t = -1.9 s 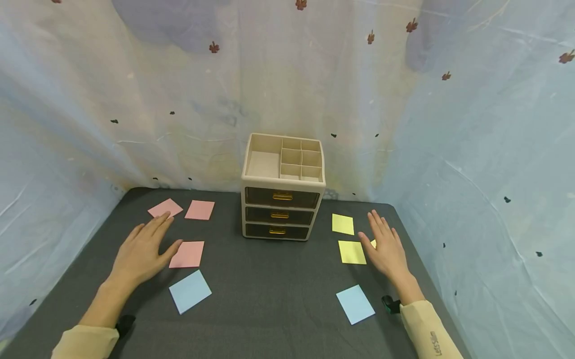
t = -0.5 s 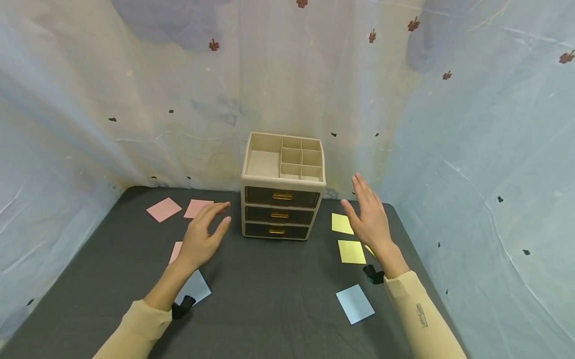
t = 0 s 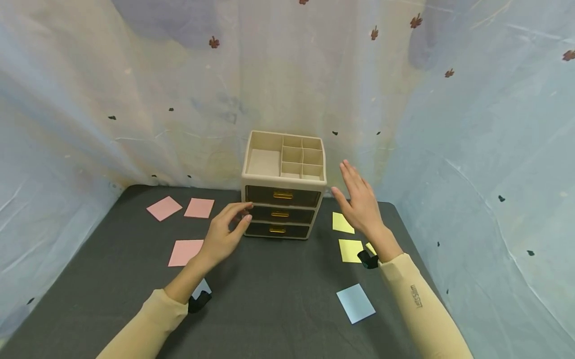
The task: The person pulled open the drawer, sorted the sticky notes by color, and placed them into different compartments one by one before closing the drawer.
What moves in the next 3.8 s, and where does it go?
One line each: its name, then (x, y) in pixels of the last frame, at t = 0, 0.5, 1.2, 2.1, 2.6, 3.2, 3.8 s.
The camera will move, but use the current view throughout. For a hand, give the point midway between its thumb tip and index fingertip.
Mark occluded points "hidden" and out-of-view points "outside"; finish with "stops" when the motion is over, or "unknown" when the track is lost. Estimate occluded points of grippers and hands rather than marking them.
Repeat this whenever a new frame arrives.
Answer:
left hand: (247, 211) (261, 208) (272, 199) (279, 197) (279, 198) (279, 199) (279, 203)
right hand: (333, 175) (324, 165) (316, 156) stops

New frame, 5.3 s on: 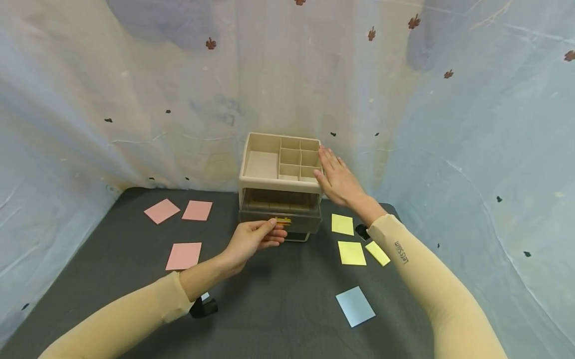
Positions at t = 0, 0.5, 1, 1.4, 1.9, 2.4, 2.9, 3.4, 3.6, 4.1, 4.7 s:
translucent gray drawer with gold handle: (280, 214) (281, 219) (282, 224) stops
left hand: (276, 226) (277, 233) (278, 240) (276, 242) (276, 245) (275, 247) (266, 249) (245, 255) (234, 259) (210, 266) (189, 275)

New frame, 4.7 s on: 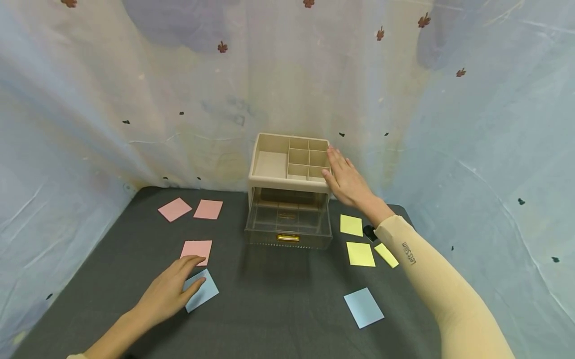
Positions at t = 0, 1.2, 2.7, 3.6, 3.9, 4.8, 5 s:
blue sticky note: (200, 289) (199, 289) (199, 289) (200, 288) (200, 287) (206, 266) (209, 255)
left hand: (200, 271) (192, 290) (192, 293) (191, 285) (189, 276) (194, 253) (195, 244)

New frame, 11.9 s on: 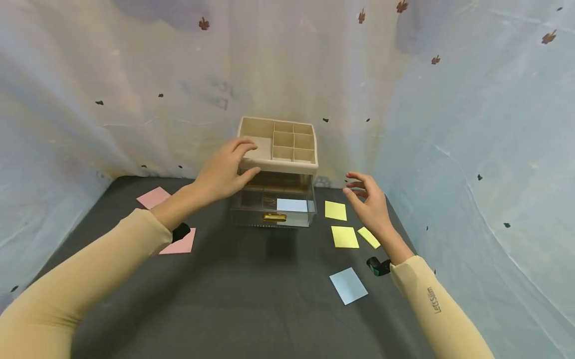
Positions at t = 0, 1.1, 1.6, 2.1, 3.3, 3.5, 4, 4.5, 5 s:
left hand: (254, 157) (242, 146) stops
right hand: (343, 181) (344, 258) (341, 276) (342, 283) (346, 277) (347, 275) (352, 277) (354, 278) (355, 269)

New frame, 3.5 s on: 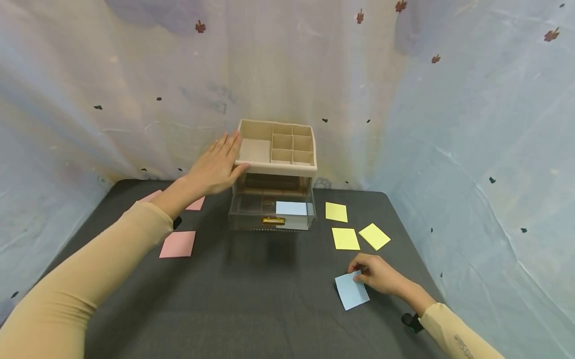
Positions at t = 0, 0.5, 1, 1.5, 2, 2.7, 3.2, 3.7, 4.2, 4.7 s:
blue sticky note: (352, 290) (354, 293) (354, 292) (351, 279) (349, 260) (352, 234) (350, 216) (348, 201) (341, 187) (322, 178)
right hand: (348, 278) (353, 281) (355, 282) (356, 272) (358, 255) (365, 231) (363, 214) (362, 197) (357, 184) (337, 173)

